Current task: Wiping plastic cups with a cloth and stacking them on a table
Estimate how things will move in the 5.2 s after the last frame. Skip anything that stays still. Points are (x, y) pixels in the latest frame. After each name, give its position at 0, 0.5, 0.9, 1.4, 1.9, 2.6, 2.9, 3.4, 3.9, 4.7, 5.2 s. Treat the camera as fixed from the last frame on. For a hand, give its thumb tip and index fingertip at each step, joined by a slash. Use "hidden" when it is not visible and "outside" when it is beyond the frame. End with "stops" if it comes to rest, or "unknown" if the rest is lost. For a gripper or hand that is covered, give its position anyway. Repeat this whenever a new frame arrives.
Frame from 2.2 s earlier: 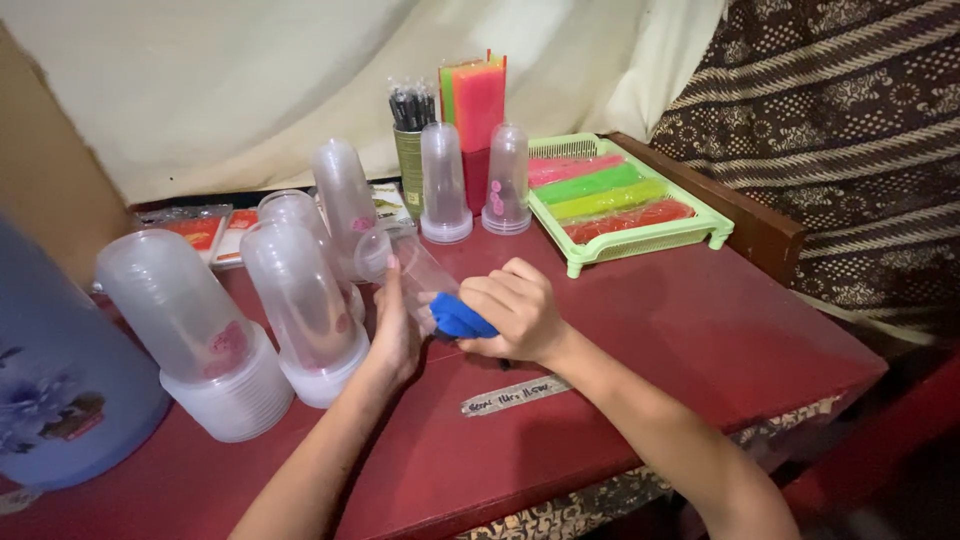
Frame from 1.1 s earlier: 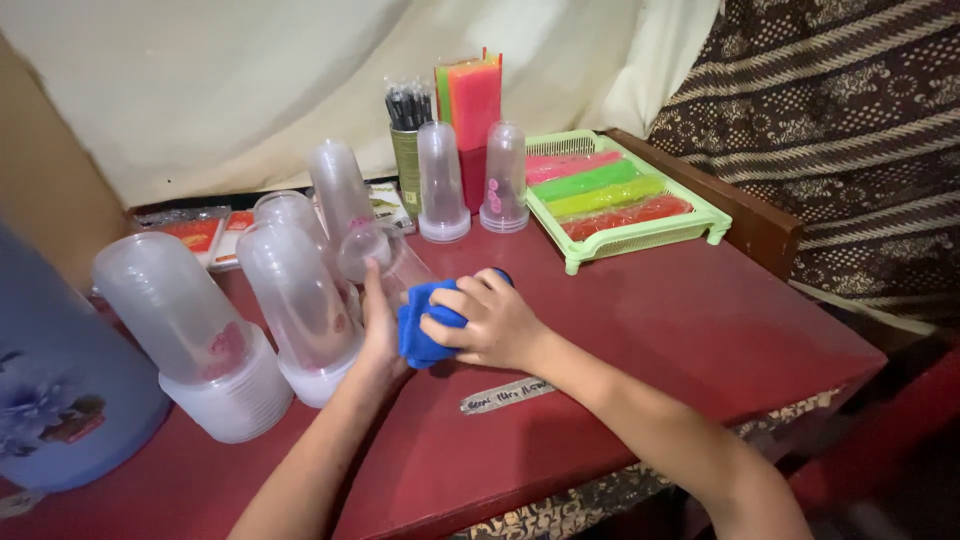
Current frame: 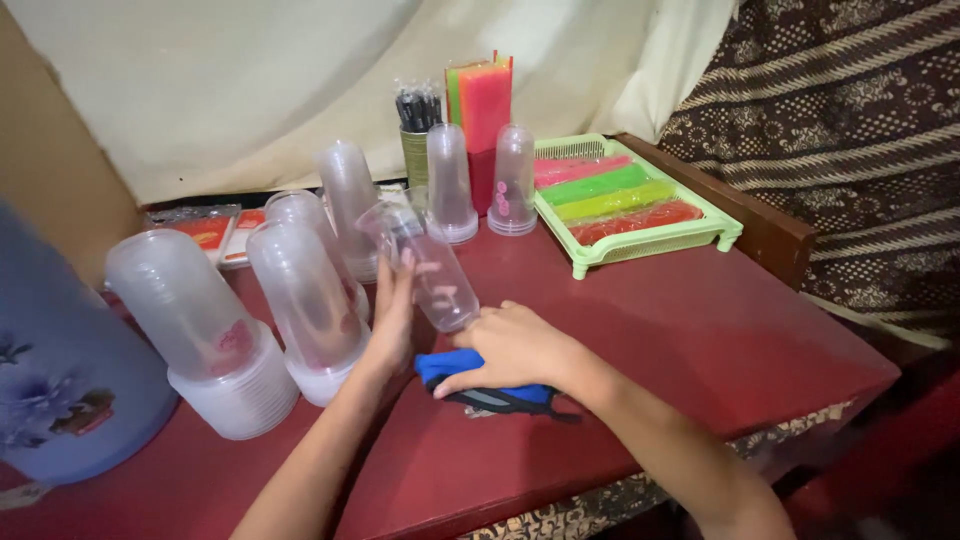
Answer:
clear plastic cup with pink sticker: (422, 266) (430, 253) (452, 275) (466, 264) (385, 195) (287, 206) (288, 258) (297, 293) (308, 295) stops
left hand: (416, 248)/(390, 234) (446, 265)/(399, 243) (482, 296)/(432, 251) (477, 292)/(431, 244) (454, 298)/(441, 275) (443, 305)/(446, 310) (445, 302)/(436, 309) (458, 301)/(446, 293) (455, 302)/(444, 282) stops
right hand: (437, 395)/(459, 358) (474, 268)/(498, 313) (496, 222)/(487, 271) (513, 225)/(486, 230) (389, 211)/(448, 112) (269, 220)/(308, 99) (257, 260)/(272, 150) (288, 311)/(289, 211) (460, 200)/(483, 146) (477, 207)/(518, 166) (488, 191)/(533, 152)

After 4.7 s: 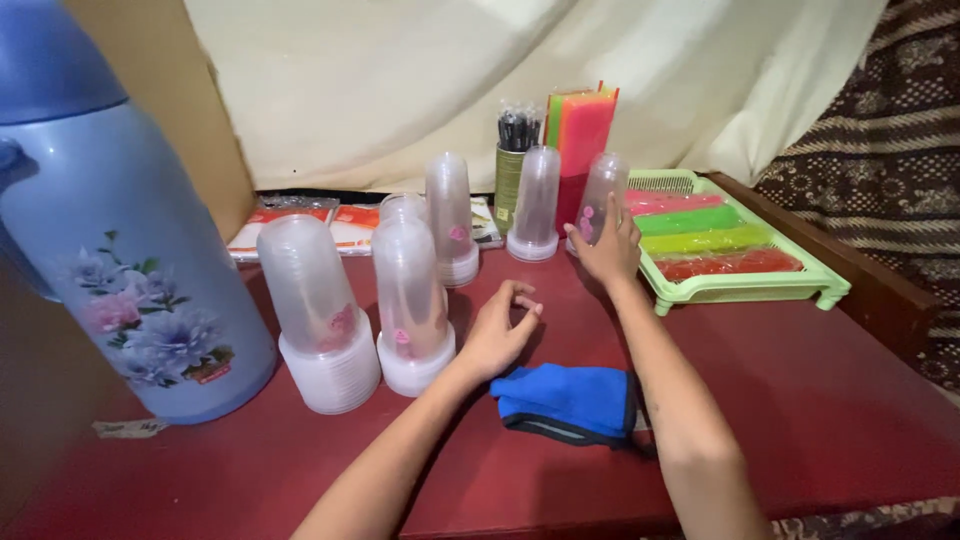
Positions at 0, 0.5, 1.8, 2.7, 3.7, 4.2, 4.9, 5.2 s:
short stack of clear plastic cups: (600, 202) (599, 205) (581, 264) (560, 273) (556, 301) (549, 289) (570, 282) (566, 318)
left hand: (538, 309)/(532, 292) (539, 309)/(533, 294) (575, 296)/(505, 250) (561, 316)/(514, 230) (577, 356)/(569, 266) (580, 350)/(582, 284) (572, 334)/(581, 297) (565, 378)/(580, 293)
right hand: (566, 227)/(613, 193) (579, 213)/(630, 181) (587, 254)/(627, 251) (605, 277)/(592, 313) (592, 291)/(599, 286) (592, 293)/(599, 283) (612, 284)/(618, 275) (597, 303)/(595, 291)

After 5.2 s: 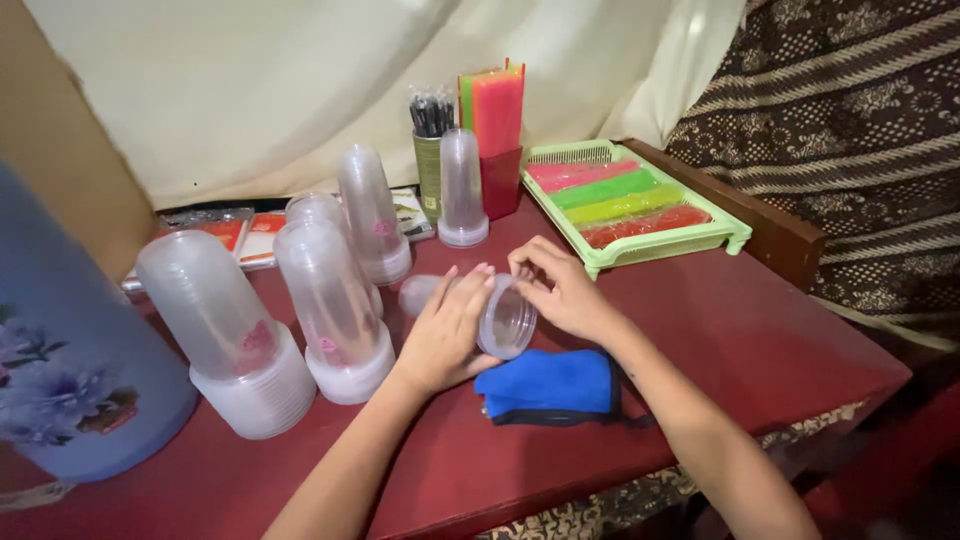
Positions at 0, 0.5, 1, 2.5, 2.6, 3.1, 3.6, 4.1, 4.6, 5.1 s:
short stack of clear plastic cups: (477, 309) (461, 306) (468, 312) (465, 320) (465, 319) (467, 323) (469, 316) (478, 312) (508, 236) (475, 233)
left hand: (499, 363)/(496, 279) (498, 359)/(506, 280) (507, 360)/(503, 287) (516, 376)/(510, 288) (520, 374)/(512, 290) (520, 382)/(511, 295) (513, 369)/(508, 288) (511, 360)/(492, 276) (525, 340)/(484, 248) (496, 319)/(443, 237)
right hand: (517, 286)/(513, 275) (518, 285)/(512, 275) (514, 289)/(512, 279) (502, 292)/(525, 293) (504, 292)/(526, 292) (502, 293)/(527, 293) (501, 287)/(526, 286) (500, 290)/(514, 256) (550, 266)/(536, 224) (491, 309)/(492, 245)

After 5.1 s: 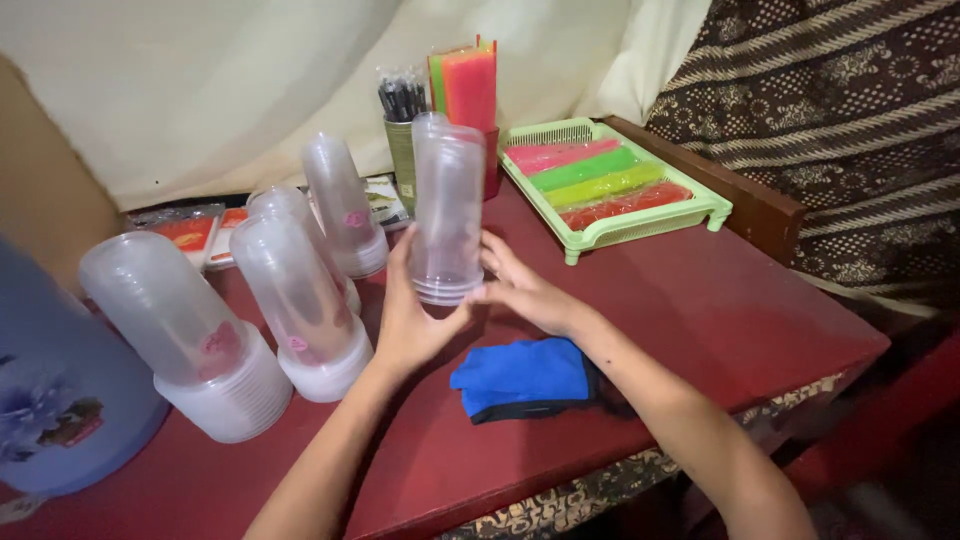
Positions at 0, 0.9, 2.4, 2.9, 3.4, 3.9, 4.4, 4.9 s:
clear plastic cup with pink sticker: hidden (500, 230) (552, 210) (638, 174) (531, 213) (482, 268) (495, 228) (484, 233)
short stack of clear plastic cups: (449, 218) (493, 245) (496, 280) (475, 247) (462, 260) (444, 268) (441, 257) (443, 256)
left hand: (473, 304)/(414, 222) (492, 316)/(449, 255) (462, 279)/(486, 284) (480, 307)/(429, 274) (481, 320)/(426, 290) (474, 321)/(427, 288) (476, 317)/(425, 281) (475, 315)/(424, 294)
right hand: (468, 294)/(468, 229) (488, 239)/(498, 222) (540, 195)/(543, 186) (617, 176)/(675, 166) (498, 261)/(547, 171) (486, 268)/(486, 202) (500, 262)/(521, 194) (502, 251)/(561, 143)

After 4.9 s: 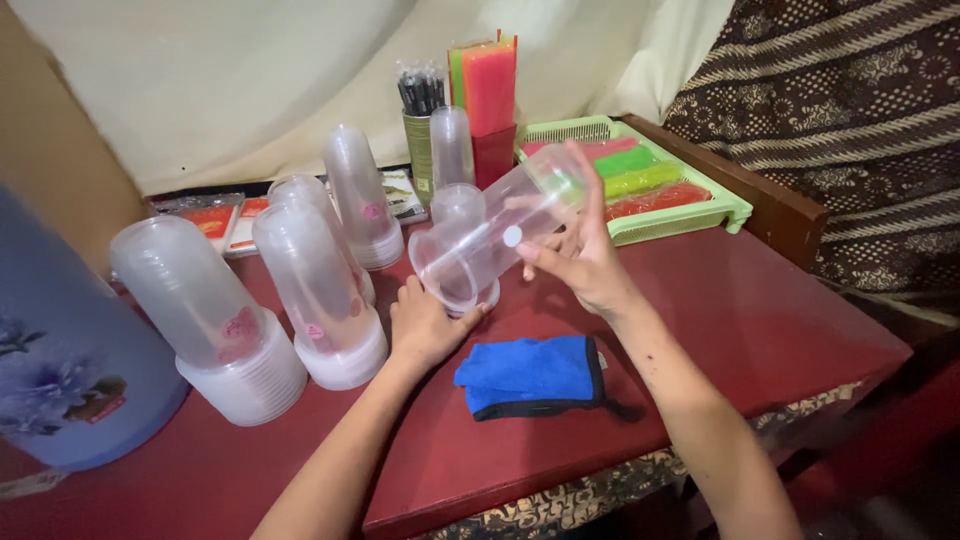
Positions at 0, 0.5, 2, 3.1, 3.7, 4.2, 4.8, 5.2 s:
blue cloth with black trim: (531, 376) (531, 376) (531, 376) (531, 376) (518, 287) (505, 264) (474, 303) (482, 318)
clear plastic cup with pink sticker: (499, 228) (473, 273) (460, 291) (441, 258) (420, 256) (463, 278) (450, 274) (457, 279)
short stack of clear plastic cups: (462, 247) (514, 184) stops
left hand: (487, 311)/(437, 289) (486, 310)/(438, 289) (471, 314)/(468, 289) (460, 268)/(411, 239) (439, 257)/(393, 241) (450, 264)/(452, 255) (428, 249)/(450, 262) (422, 254)/(458, 267)
right hand: (517, 246)/(579, 139) (502, 268)/(524, 206) (491, 362)/(475, 294) (491, 291)/(486, 268) (488, 274)/(496, 233) (490, 282)/(527, 209) (481, 324)/(447, 281) (486, 339)/(451, 307)

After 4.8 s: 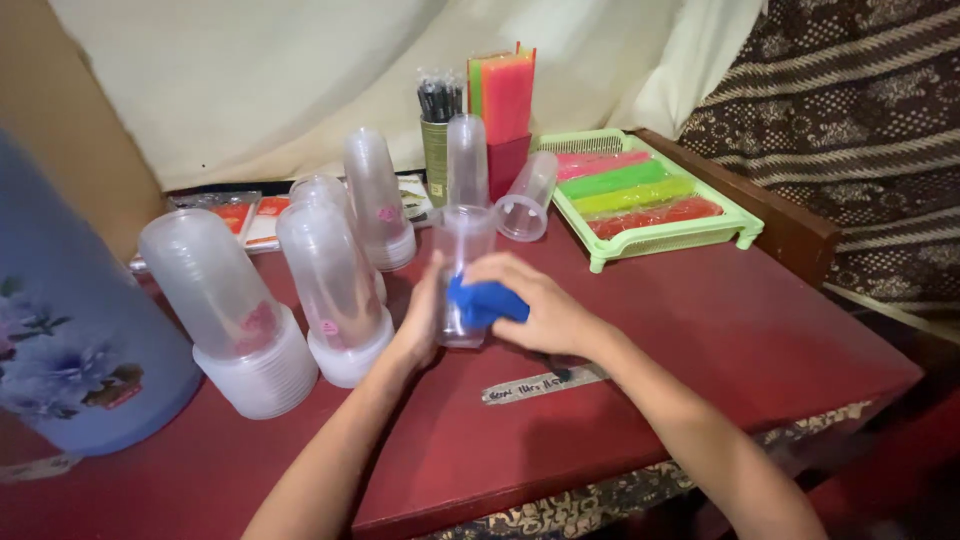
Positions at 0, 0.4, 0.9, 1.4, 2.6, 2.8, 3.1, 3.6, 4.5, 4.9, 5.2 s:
blue cloth with black trim: (487, 305) (495, 319) (495, 300) (497, 279) (487, 265) (487, 266) (486, 266) (491, 263) (507, 262) (477, 332) (502, 269)
clear plastic cup with pink sticker: (463, 276) (470, 282) (477, 303) (468, 297) (457, 291) (456, 291) (457, 293) (461, 290) (468, 296) (458, 287) (470, 299)
left hand: (443, 251)/(463, 265) (437, 255)/(471, 270) (445, 260)/(484, 282) (433, 258)/(479, 281) (429, 251)/(464, 266) (417, 254)/(456, 267) (425, 259)/(460, 274) (428, 256)/(468, 272) (443, 254)/(490, 294) (421, 262)/(460, 278) (448, 255)/(482, 278)
right hand: (493, 325)/(462, 281) (498, 340)/(466, 307) (502, 323)/(468, 280) (504, 302)/(478, 258) (491, 289)/(475, 243) (491, 289)/(475, 242) (490, 288)/(474, 243) (495, 287)/(479, 243) (510, 278)/(493, 236) (479, 347)/(451, 311) (505, 289)/(498, 240)

